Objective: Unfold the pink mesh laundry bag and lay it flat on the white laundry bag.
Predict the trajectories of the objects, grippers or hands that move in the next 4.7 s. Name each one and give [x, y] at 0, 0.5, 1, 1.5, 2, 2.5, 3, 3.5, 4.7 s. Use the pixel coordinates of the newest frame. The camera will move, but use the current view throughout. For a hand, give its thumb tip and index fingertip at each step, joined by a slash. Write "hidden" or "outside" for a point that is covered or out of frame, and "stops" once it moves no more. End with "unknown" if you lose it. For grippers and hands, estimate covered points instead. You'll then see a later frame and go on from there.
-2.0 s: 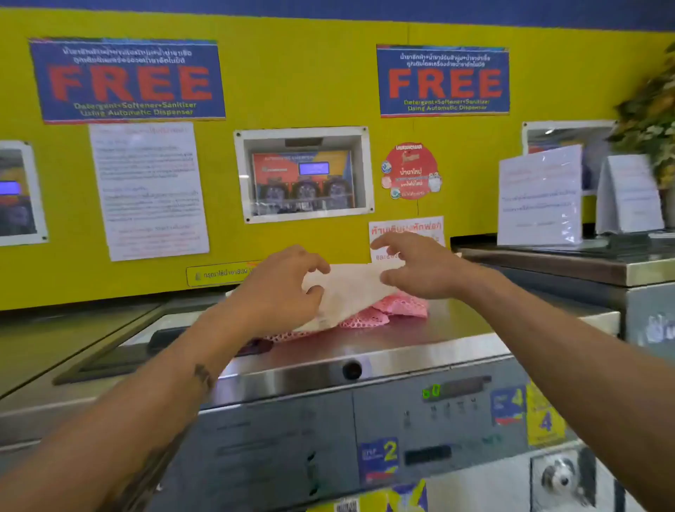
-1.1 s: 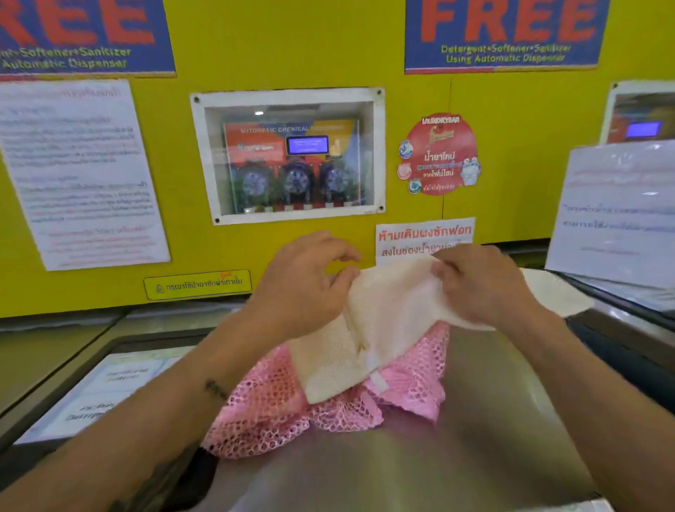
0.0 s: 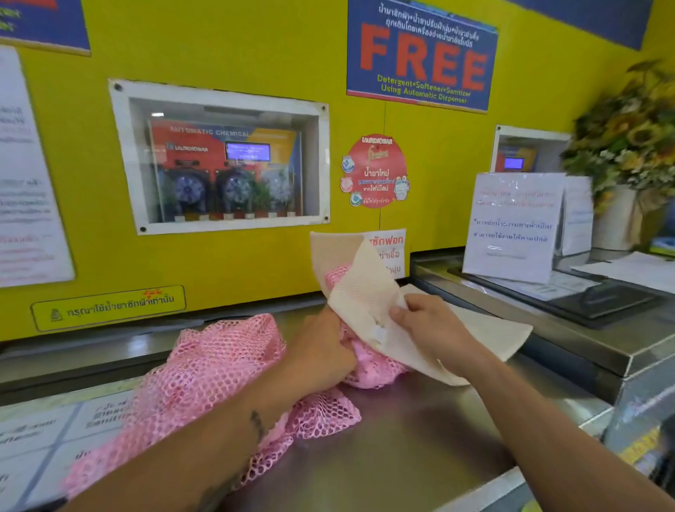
white laundry bag with shirt drawing: [406, 317] [400, 336] [381, 366] stops
pink mesh laundry bag: [200, 391] [200, 391] [200, 391] [172, 412] [29, 407] [15, 403] [91, 369] [63, 363] [167, 449]
pink mesh laundry bag: [369, 354] [259, 275] [391, 313] [167, 417] stops
left hand: [353, 344]/[361, 308] [241, 253]/[241, 215] [335, 315]/[336, 289] [87, 425]/[147, 345] outside [97, 410]/[120, 365] [4, 290]/[20, 338] outside [39, 354]/[65, 322]
right hand: [392, 308]/[385, 322] [346, 350]/[351, 341] [422, 337]/[421, 292] [239, 388]/[244, 344] [183, 402]/[161, 386] [172, 366]/[168, 352] [280, 285]/[260, 289] [216, 298]/[222, 286] [271, 339]/[270, 346]

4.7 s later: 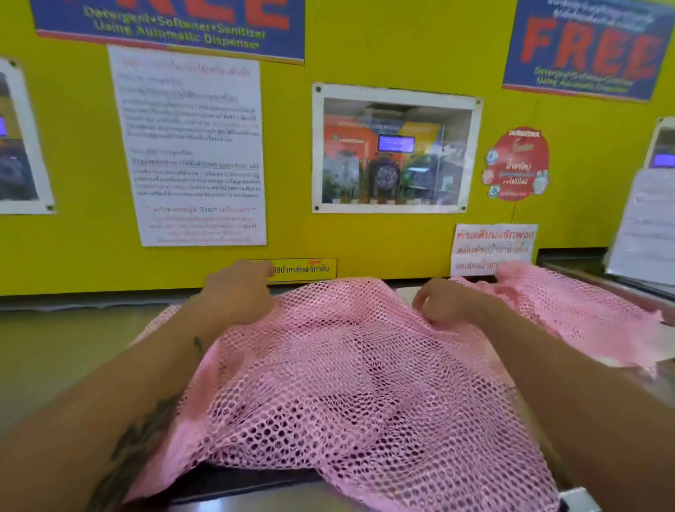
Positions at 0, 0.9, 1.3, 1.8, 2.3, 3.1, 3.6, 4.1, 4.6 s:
pink mesh laundry bag: [348, 385] [341, 350] [377, 350] [341, 402] [330, 404] [304, 389] [325, 397] [331, 402] [372, 399]
left hand: [266, 296]/[272, 275] [364, 430]/[355, 389] [406, 404]/[369, 410] [242, 334]/[247, 328] [235, 332]/[201, 323] [184, 284]/[191, 261] [219, 337]/[207, 320] [133, 372]/[122, 387] [143, 474]/[115, 389]
right hand: [428, 310]/[421, 317] [444, 399]/[446, 387] [537, 372]/[524, 378] [475, 399]/[438, 361] [295, 310]/[280, 291] [260, 261]/[266, 259] [248, 326]/[252, 312] [224, 382]/[214, 364] [273, 390]/[252, 382]

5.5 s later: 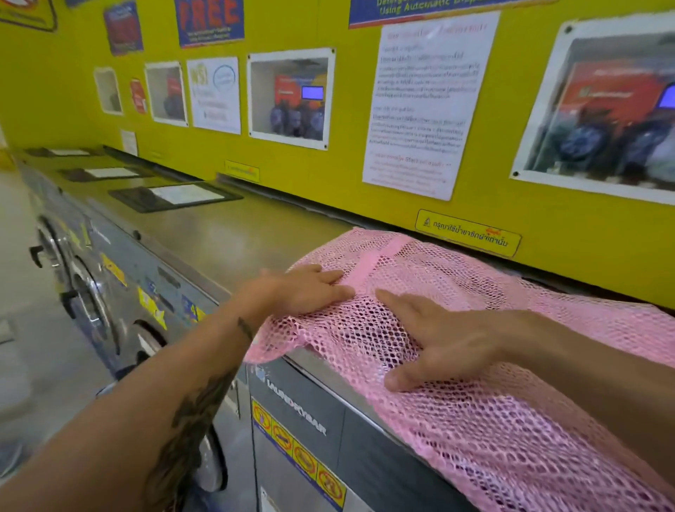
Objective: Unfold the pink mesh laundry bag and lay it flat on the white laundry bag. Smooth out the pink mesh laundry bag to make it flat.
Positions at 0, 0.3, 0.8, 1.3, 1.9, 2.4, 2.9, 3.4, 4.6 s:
pink mesh laundry bag: [464, 369] [436, 354] [437, 369] [577, 417] stops
pink mesh laundry bag: [638, 333] [638, 333] [638, 333] [638, 333] outside outside outside outside [660, 300]
left hand: [354, 290]/[342, 271] [322, 267]/[320, 260] [347, 293]/[347, 270] [503, 273]/[517, 257] outside outside outside [653, 78]/outside [509, 205]/[507, 183]
right hand: [384, 384]/[377, 289] [404, 405]/[394, 288] [366, 345]/[371, 285] [657, 309]/[640, 258] outside outside outside outside outside

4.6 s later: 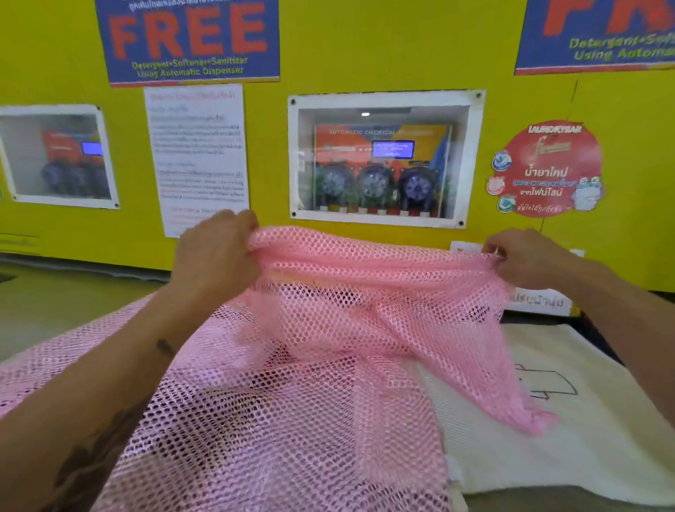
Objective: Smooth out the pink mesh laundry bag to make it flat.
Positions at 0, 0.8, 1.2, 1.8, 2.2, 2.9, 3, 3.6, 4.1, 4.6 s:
pink mesh laundry bag: [385, 301] [347, 333] [325, 325] [281, 351] [191, 309] [177, 348] [188, 348] [198, 334] [181, 335] [244, 350]
left hand: [258, 249]/[255, 230] [223, 273]/[237, 268] [241, 342]/[252, 306] [223, 289]/[202, 314] [49, 226]/[54, 254] [123, 332]/[135, 312] [146, 312]/[160, 298] [305, 344]/[323, 333] [276, 310]/[281, 317] [290, 288]/[278, 312]
right hand: [500, 265]/[488, 264] [394, 318]/[382, 306] [379, 250]/[373, 251] [364, 281]/[362, 290] [238, 170]/[240, 172] [222, 299]/[224, 295] [242, 296]/[239, 289] [374, 347]/[365, 337] [342, 322]/[333, 311] [376, 329]/[377, 321]

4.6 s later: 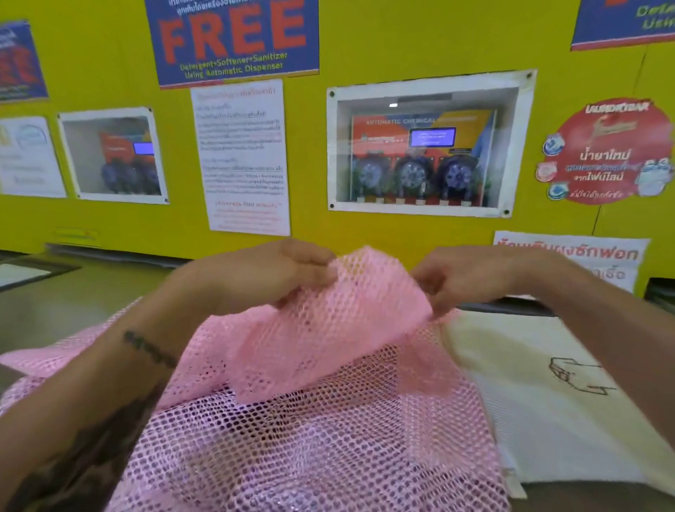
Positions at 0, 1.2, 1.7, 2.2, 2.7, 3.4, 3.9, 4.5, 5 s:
pink mesh laundry bag: [301, 333] [311, 423] [294, 428] [209, 387] [144, 389] [158, 394] [164, 406] [150, 435] [252, 402]
left hand: [340, 275]/[329, 297] [443, 481]/[454, 441] [164, 372]/[142, 365] [42, 381]/[50, 379] [24, 337]/[24, 336] outside outside [68, 364]/[81, 332] [159, 345]/[157, 321]
right hand: [422, 317]/[422, 310] [442, 292]/[436, 293] [292, 339]/[280, 316] [230, 281]/[217, 271] [201, 297]/[196, 298] [198, 297]/[194, 298] [186, 289]/[189, 280] [163, 314]/[174, 302] [305, 309]/[303, 293]

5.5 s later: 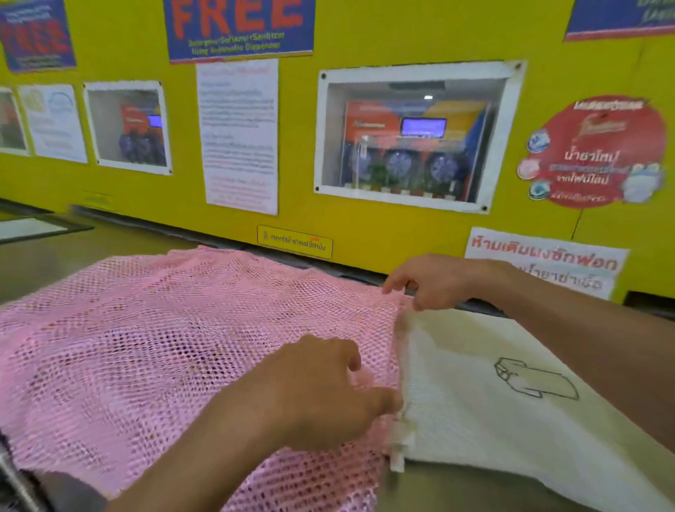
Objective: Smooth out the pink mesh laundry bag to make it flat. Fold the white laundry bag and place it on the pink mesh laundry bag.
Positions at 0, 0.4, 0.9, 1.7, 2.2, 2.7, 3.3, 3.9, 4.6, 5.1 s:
white laundry bag with shirt drawing: [533, 401] [533, 401] [533, 401] [533, 401] [533, 401] [533, 401] [533, 401] [478, 406] [383, 406] [242, 330]
pink mesh laundry bag: [200, 380] [215, 384] [191, 375] [124, 349] [89, 322] [118, 330] [98, 307] stops
pink mesh laundry bag: [206, 354] [220, 360] [197, 347] [153, 324] [102, 312] [126, 322] [105, 297] stops
left hand: [409, 390]/[366, 360] [375, 398]/[370, 342] [301, 363]/[325, 312] [89, 328]/[121, 250] outside/[17, 230] [135, 289]/[145, 272] [208, 260]/[220, 242] [352, 355]/[358, 313] [303, 351]/[289, 306] [170, 249]/[200, 218]
right hand: [415, 300]/[382, 291] [391, 316]/[370, 309] [382, 299]/[367, 295] [260, 210]/[261, 213] [183, 222]/[182, 212] [177, 274]/[208, 262] [303, 279]/[301, 263] [426, 347]/[411, 325] [393, 336]/[392, 316] [323, 289]/[318, 280]

